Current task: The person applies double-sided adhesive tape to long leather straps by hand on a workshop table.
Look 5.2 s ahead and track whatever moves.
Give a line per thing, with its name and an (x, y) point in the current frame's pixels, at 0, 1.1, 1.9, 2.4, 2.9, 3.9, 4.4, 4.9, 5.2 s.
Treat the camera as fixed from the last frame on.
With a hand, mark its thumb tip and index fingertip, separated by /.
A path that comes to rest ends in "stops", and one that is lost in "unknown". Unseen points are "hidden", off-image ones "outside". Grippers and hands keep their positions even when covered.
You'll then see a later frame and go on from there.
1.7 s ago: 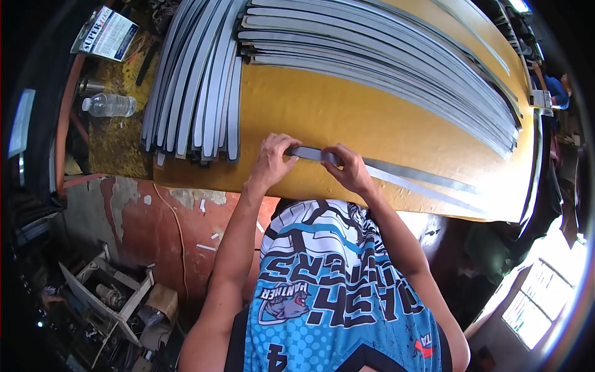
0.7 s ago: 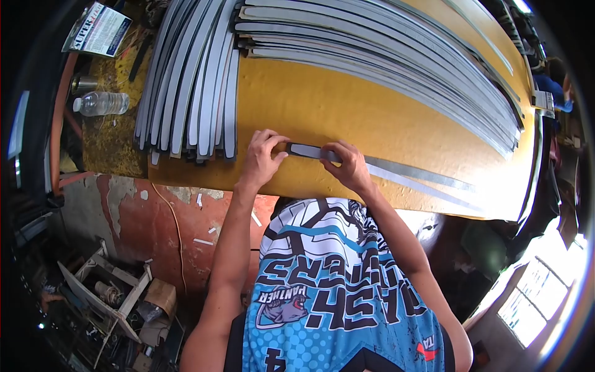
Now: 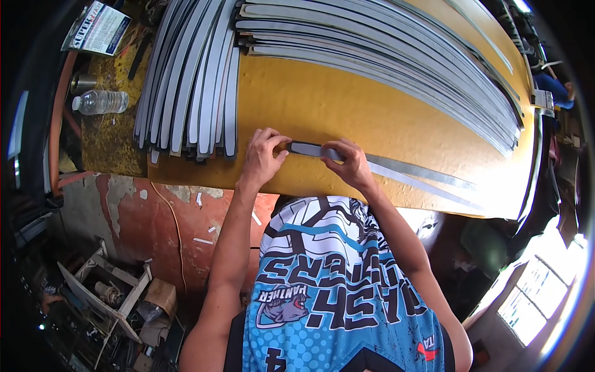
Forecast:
dark leather strap: (410, 169) (417, 171) (423, 171) (425, 172) (429, 173) (442, 175) (452, 178) (463, 182) (466, 184)
light grey adhesive strip: (405, 179) (413, 180) (418, 182) (420, 183) (424, 183) (435, 182) (444, 185) (455, 189) (459, 190)
left hand: (284, 152)/(287, 141) (291, 153)/(294, 142) (299, 151)/(298, 142) (299, 149)/(300, 142) (317, 151)/(317, 144) (321, 151)/(323, 147) (331, 154)/(337, 149) (350, 158)/(355, 153) (356, 159)/(361, 154)
right hand: (325, 159)/(327, 149) (331, 160)/(332, 150) (334, 160)/(337, 152) (338, 160)/(341, 152) (342, 161)/(345, 153) (372, 169)/(373, 156) (391, 172)/(395, 164) (404, 173)/(408, 166) (408, 174)/(411, 166)

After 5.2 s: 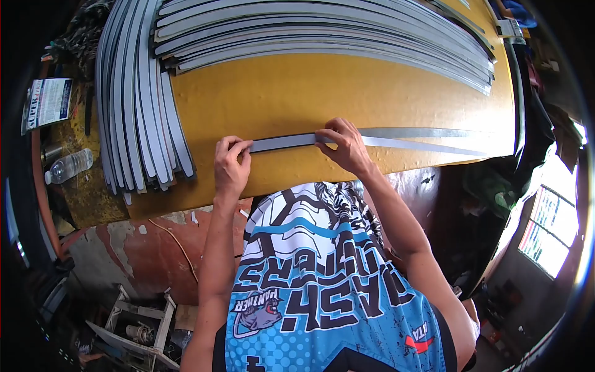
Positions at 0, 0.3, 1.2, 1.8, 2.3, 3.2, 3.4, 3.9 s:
dark leather strap: (400, 132) (406, 133) (411, 136) stops
light grey adhesive strip: (391, 143) (397, 144) (402, 147) (399, 146) (405, 146) (403, 142) stops
left hand: (246, 150)/(248, 143) (251, 150)/(253, 142) (254, 150)/(255, 143) (266, 149)/(270, 141) (306, 145)/(307, 135) stops
right hand: (319, 144)/(318, 134) (324, 144)/(324, 133) (327, 145)/(325, 136) (322, 143)/(320, 136) (343, 145)/(343, 134) (359, 139)/(360, 133) stops

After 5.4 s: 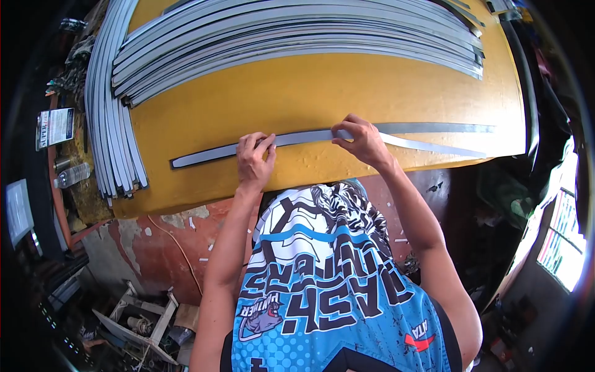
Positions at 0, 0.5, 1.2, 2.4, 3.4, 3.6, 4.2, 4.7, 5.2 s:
dark leather strap: (358, 130) (359, 130) (356, 130) (365, 129) (365, 129) (365, 129) (364, 129) (370, 129) (372, 129)
light grey adhesive strip: (346, 134) (346, 133) (343, 134) (352, 133) (352, 131) (353, 131) (352, 131) (358, 130) (361, 130)
left hand: (272, 148)/(272, 137) (270, 147)/(273, 138) (267, 148)/(270, 138) (315, 139)/(317, 131) (318, 140)/(317, 131) (318, 140)/(317, 131) (323, 146)/(329, 136) (353, 136)/(355, 128) (355, 136)/(357, 127)
right hand: (335, 141)/(336, 133) (333, 139)/(333, 132) (330, 140)/(329, 131) (342, 139)/(342, 130) (366, 136)/(365, 129) (366, 136)/(366, 128) (363, 135)/(363, 129) (378, 137)/(379, 126) (402, 135)/(403, 128)

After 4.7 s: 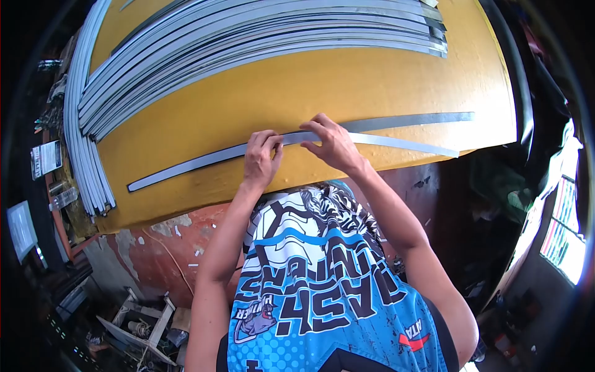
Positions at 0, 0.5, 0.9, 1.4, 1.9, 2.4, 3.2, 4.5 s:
dark leather strap: (296, 137) (298, 136) (299, 136) (296, 136) (294, 137) (284, 139) (309, 134) (308, 135)
light grey adhesive strip: (282, 139) (285, 139) (285, 139) (283, 140) (282, 140) (270, 142) (296, 137) (295, 139)
left hand: (278, 146)/(280, 138) (281, 146)/(281, 136) (281, 146)/(280, 137) (278, 146)/(278, 136) (278, 146)/(278, 137) (298, 143)/(302, 138) (324, 138)/(324, 127) (320, 137)/(321, 129)
right hand: (303, 144)/(304, 132) (337, 138)/(338, 130) (336, 137)/(336, 129) (334, 138)/(333, 128) (334, 137)/(333, 129) (334, 136)/(333, 127) (370, 132)/(371, 124) (366, 132)/(366, 122)

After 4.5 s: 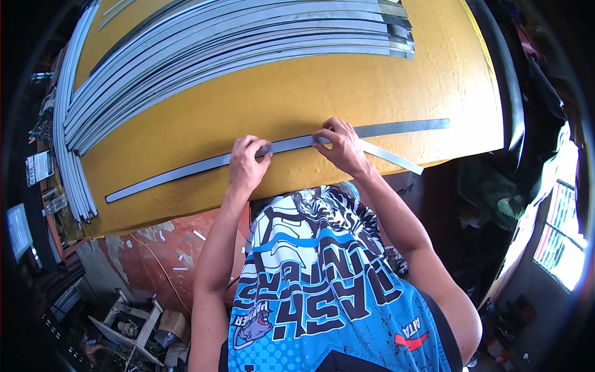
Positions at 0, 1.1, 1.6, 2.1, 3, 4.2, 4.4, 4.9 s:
dark leather strap: (255, 152) (260, 150) (262, 150) (264, 150) (263, 152) (254, 150) (259, 149) (271, 147)
light grey adhesive strip: (242, 156) (247, 154) (250, 153) (252, 153) (250, 155) (241, 153) (246, 153) (258, 150)
left hand: (267, 153)/(267, 145) (303, 147)/(305, 138) (306, 147)/(303, 139) (305, 147)/(301, 140) (303, 146)/(299, 140) (337, 140)/(340, 133) stops
right hand: (317, 146)/(317, 136) (349, 143)/(351, 131) (354, 142)/(355, 132) (352, 141)/(353, 133) (349, 141)/(352, 134) (378, 139)/(380, 131) stops

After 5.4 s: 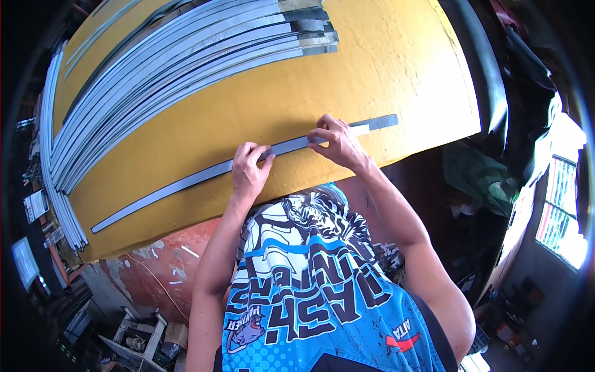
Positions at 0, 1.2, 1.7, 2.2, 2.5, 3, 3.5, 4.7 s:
right hand: (312, 147)/(311, 139) (334, 143)/(333, 131) (335, 140)/(334, 132) (333, 141)/(332, 134) (332, 141)/(331, 134) (330, 141)/(328, 131) (349, 139)/(348, 125) (349, 134)/(348, 126)

